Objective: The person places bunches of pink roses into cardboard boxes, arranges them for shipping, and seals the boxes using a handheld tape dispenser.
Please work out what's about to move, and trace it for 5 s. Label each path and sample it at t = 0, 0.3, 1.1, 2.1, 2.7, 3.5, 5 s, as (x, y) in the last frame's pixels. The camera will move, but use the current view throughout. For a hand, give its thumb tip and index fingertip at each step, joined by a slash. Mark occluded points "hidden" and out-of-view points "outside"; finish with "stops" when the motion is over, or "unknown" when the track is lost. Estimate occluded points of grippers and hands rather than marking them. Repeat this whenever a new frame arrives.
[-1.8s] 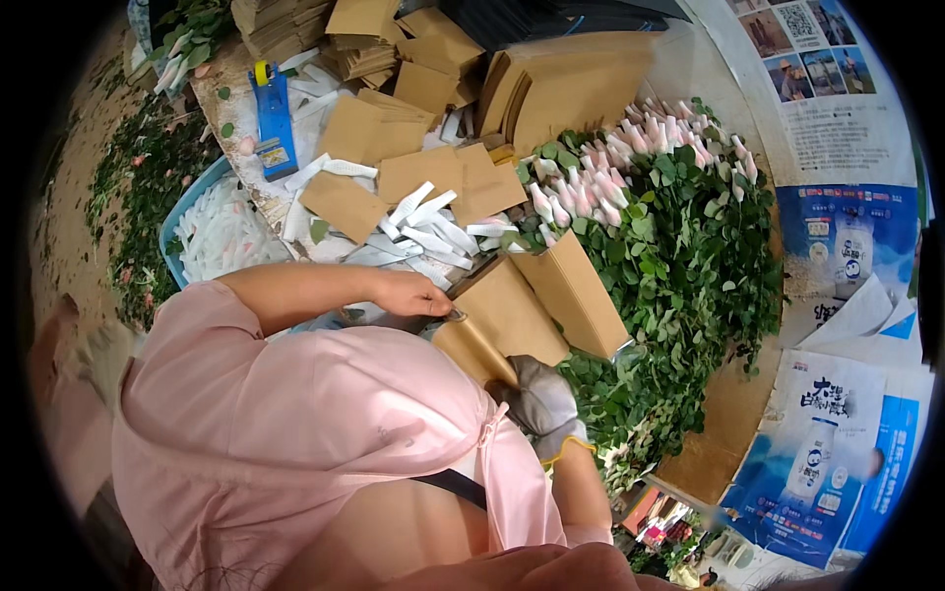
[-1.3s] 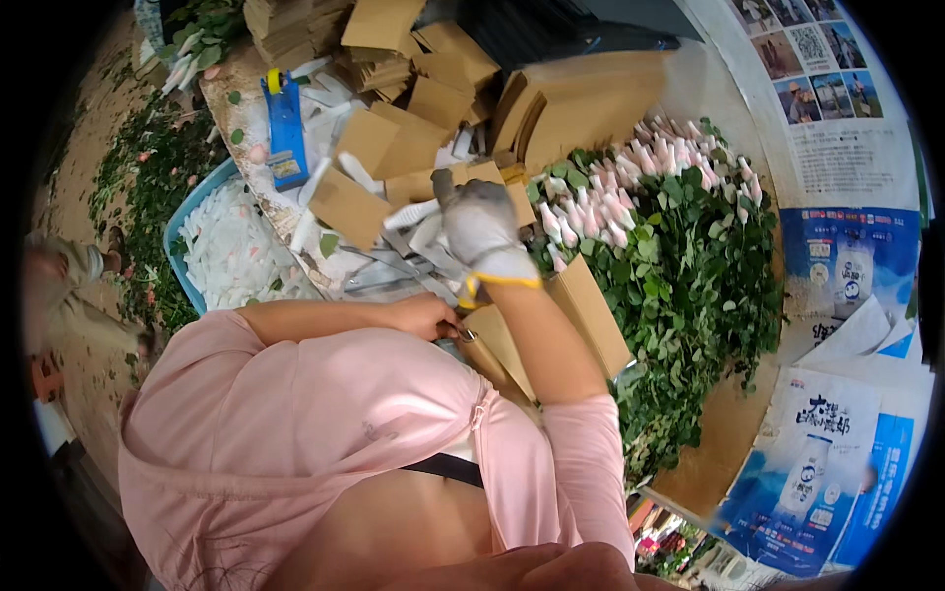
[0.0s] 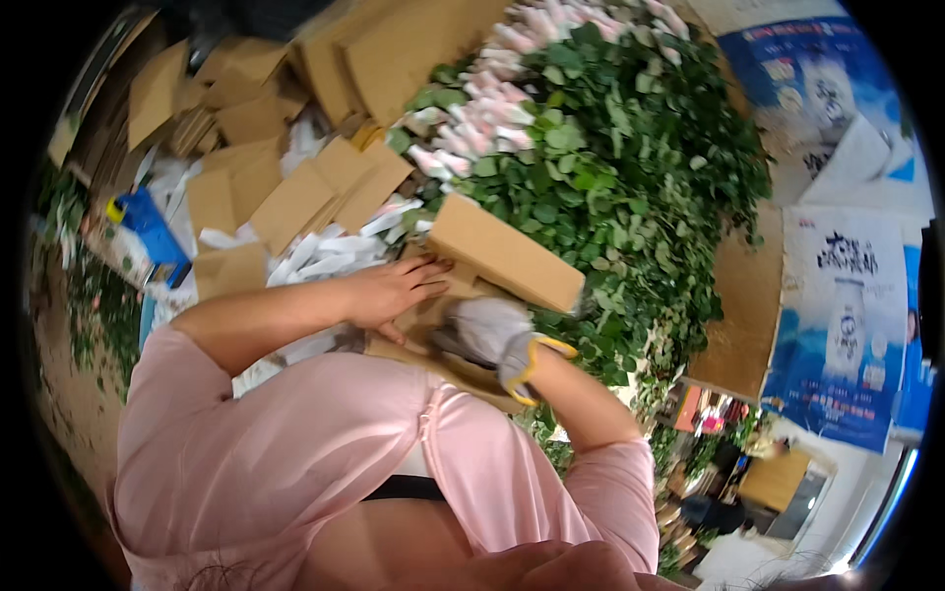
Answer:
small cardboard divider: (458, 328) (495, 334) stops
single pink rose: hidden hidden hidden hidden (598, 265) (560, 248) (445, 345)
left hand: (396, 344)/(445, 283) (390, 348)/(420, 314) (405, 325)/(412, 319) (389, 317)/(398, 314) (401, 310)/(407, 307) (402, 323)/(409, 320) (369, 316)/(390, 292)
right hand: (445, 334)/(463, 332) (550, 250)/(543, 235) (601, 236)/(597, 228) (607, 189)/(615, 188) (652, 284)/(658, 276) (600, 232)/(600, 227) (457, 348)/(454, 350)

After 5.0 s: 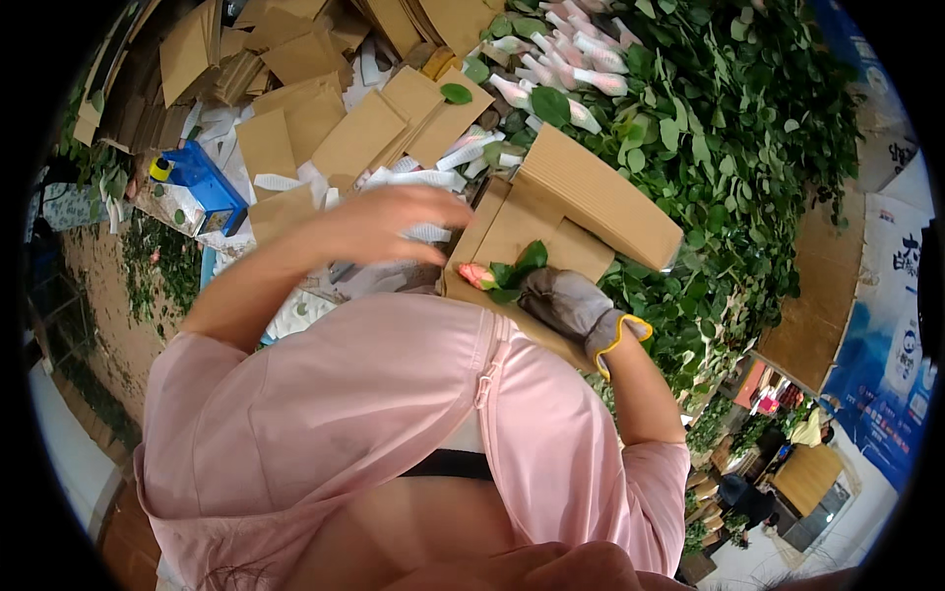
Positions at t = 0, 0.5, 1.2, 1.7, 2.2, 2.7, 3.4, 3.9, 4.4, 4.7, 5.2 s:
bunch of pink roses: hidden (609, 163) (739, 164) (671, 111) (668, 96) (631, 119) (832, 206) (880, 259) (743, 90) (800, 136) (720, 109)
left hand: (435, 247)/(458, 220) (471, 273)/(489, 260) (557, 129)/(567, 134) (566, 48)/(585, 60) (575, 39)/(583, 35) (545, 74)/(556, 63) (614, 9)/(614, 28) (609, 97)/(626, 74) (604, 70)/(595, 61) (597, 52)/(601, 42) (645, 59)/(665, 37)
right hand: (531, 282)/(527, 284) (624, 184)/(628, 162) (743, 186)/(737, 169) (699, 154)/(698, 118) (716, 124)/(713, 108) (647, 131)/(653, 114) (834, 200)/(847, 160) (913, 262)/(899, 217) (720, 103)/(719, 61) (801, 112)/(779, 90) (732, 135)/(732, 92)

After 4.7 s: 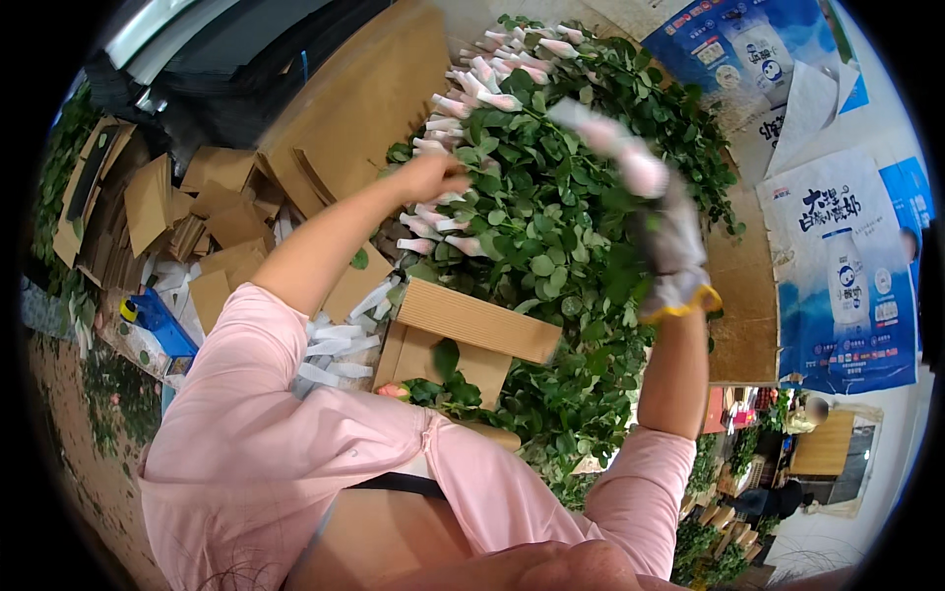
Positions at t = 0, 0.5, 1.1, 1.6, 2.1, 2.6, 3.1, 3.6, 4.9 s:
bunch of pink roses: (635, 192) (570, 198) (688, 266) (509, 283) (491, 314) (502, 276) (614, 299) (813, 444) (458, 385)
left hand: (464, 183)/(468, 171) (499, 179)/(515, 151) (476, 151)/(488, 128) (467, 280)/(484, 243) (417, 342)/(426, 319) (391, 368)/(384, 348) (433, 271)/(436, 256) (451, 254)/(460, 239) (404, 402)/(412, 394)
right hand: (627, 171)/(608, 160) (583, 217)/(574, 180) (758, 268)/(706, 191) (511, 284)/(511, 249) (502, 314)/(499, 280) (495, 276)/(496, 248) (632, 294)/(645, 239) (855, 442)/(866, 420) (470, 387)/(453, 371)

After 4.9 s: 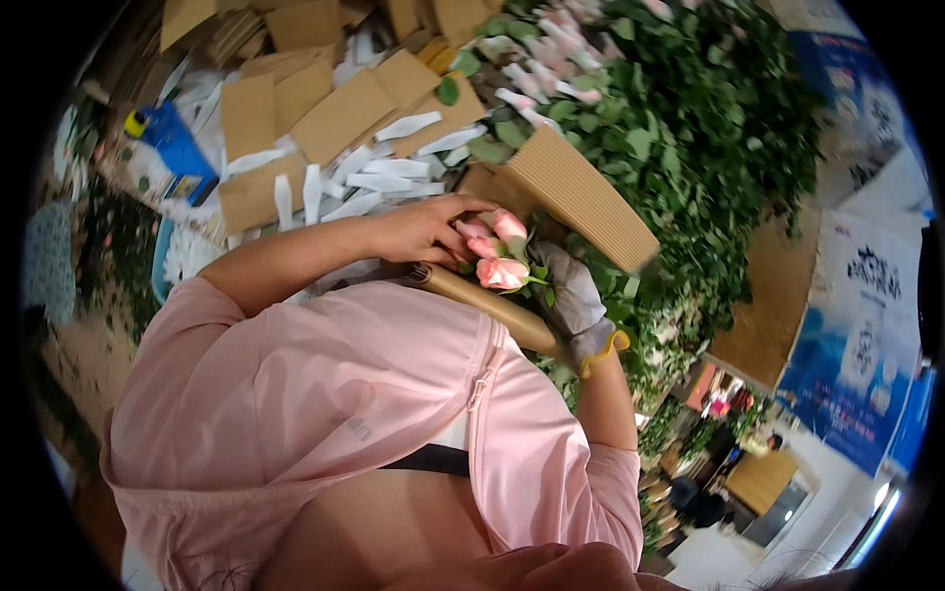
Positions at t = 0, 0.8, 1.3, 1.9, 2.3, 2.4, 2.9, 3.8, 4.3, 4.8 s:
single pink rose: hidden hidden hidden hidden (612, 148) (642, 153) (706, 215) (660, 202) (559, 266) (552, 268)
left hand: (453, 266)/(465, 259) (463, 261)/(471, 241) (451, 248)/(481, 221) (452, 247)/(488, 223) (450, 262)/(480, 234) (453, 260)/(480, 234) (472, 236)/(487, 223) (473, 235)/(495, 211) (475, 236)/(496, 211) (492, 234)/(506, 222)
right hand: (540, 269)/(525, 245) (546, 252)/(532, 217) (739, 420)/(756, 380) (572, 301)/(577, 274) (650, 213)/(652, 198) (689, 214)/(694, 194) (728, 277)/(740, 254) (733, 233)/(731, 211) (612, 304)/(614, 272) (553, 279)/(551, 263)

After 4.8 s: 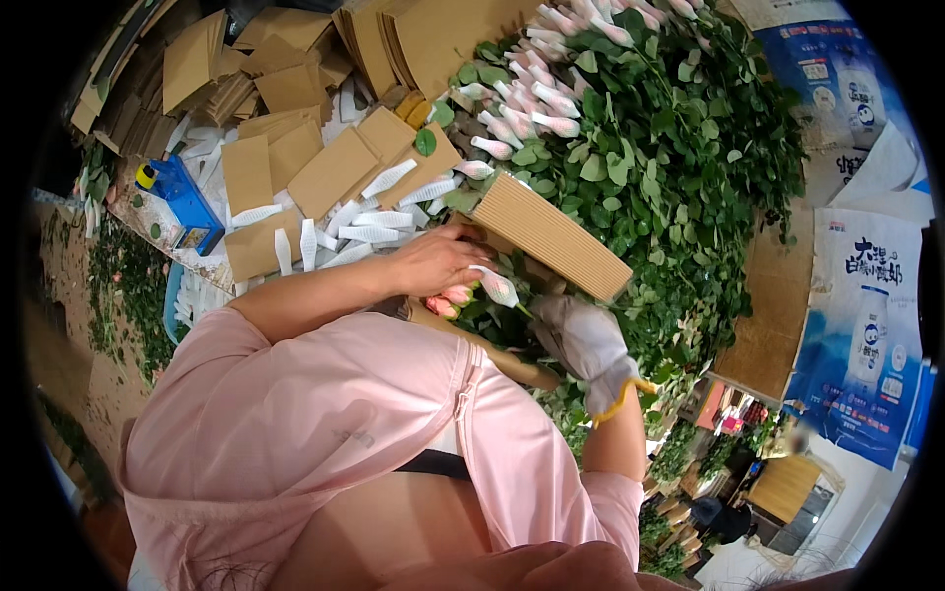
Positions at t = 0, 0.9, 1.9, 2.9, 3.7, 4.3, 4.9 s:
bunch of pink roses: (502, 306) (492, 295) (476, 288) (483, 285) (487, 274) (485, 282) (519, 282)
single pink rose: (532, 307) (512, 253) (503, 256) (502, 247) (511, 250) stops
left hand: (474, 278)/(488, 266) (457, 287)/(474, 262) (451, 277)/(477, 254) (444, 297)/(464, 263) (452, 290)/(468, 255) (455, 294)/(469, 258) (456, 280)/(472, 245)
right hand: (533, 318)/(531, 302) (526, 297)/(508, 260) (474, 287)/(472, 277) (485, 250)/(479, 239) (483, 300)/(488, 294) (493, 291)/(496, 283) (594, 391)/(601, 375)

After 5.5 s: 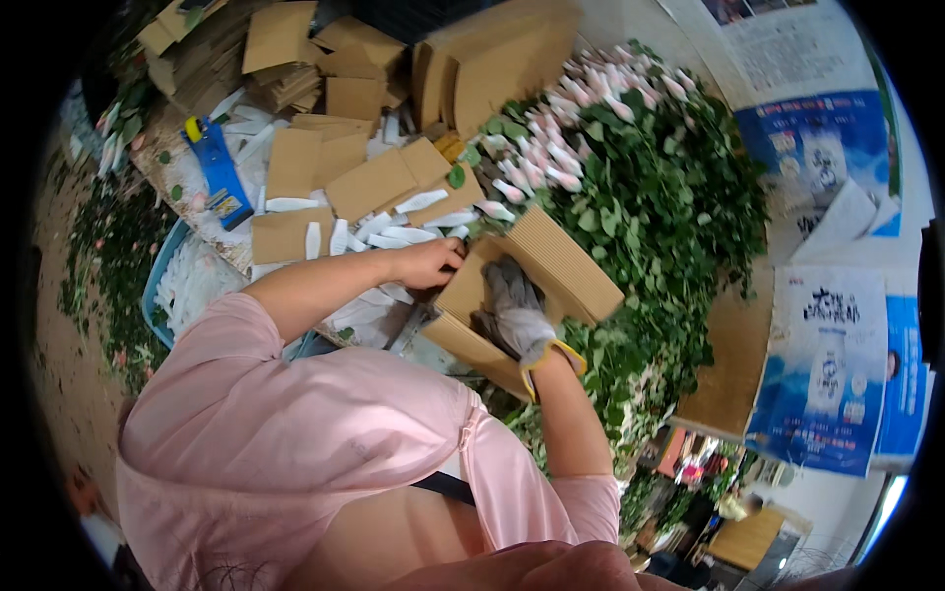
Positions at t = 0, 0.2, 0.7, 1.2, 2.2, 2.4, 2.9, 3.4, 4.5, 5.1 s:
small cardboard divider: hidden hidden (455, 193) (500, 306) (536, 328) stops
single pink rose: hidden hidden hidden hidden (570, 279) (629, 336) hidden hidden hidden hidden
pink roses in mesh sleeves: hidden hidden hidden hidden hidden hidden (620, 219) (731, 168) (577, 182) (695, 238)
left hand: (457, 276)/(463, 269) (485, 255)/(487, 240) (487, 254)/(488, 244) (478, 247)/(469, 241) (455, 330)/(470, 309) (456, 332)/(472, 312) (456, 318)/(464, 314) (477, 291)/(511, 291) (502, 156)/(521, 143) (655, 195)/(651, 195)
right hand: (480, 314)/(493, 268) (482, 296)/(489, 270) (477, 227)/(474, 193) (496, 305)/(502, 330) (591, 316)/(591, 311) (669, 357)/(670, 354) (649, 235)/(648, 227) (739, 180)/(738, 168) (591, 216)/(596, 202) (708, 264)/(722, 247)

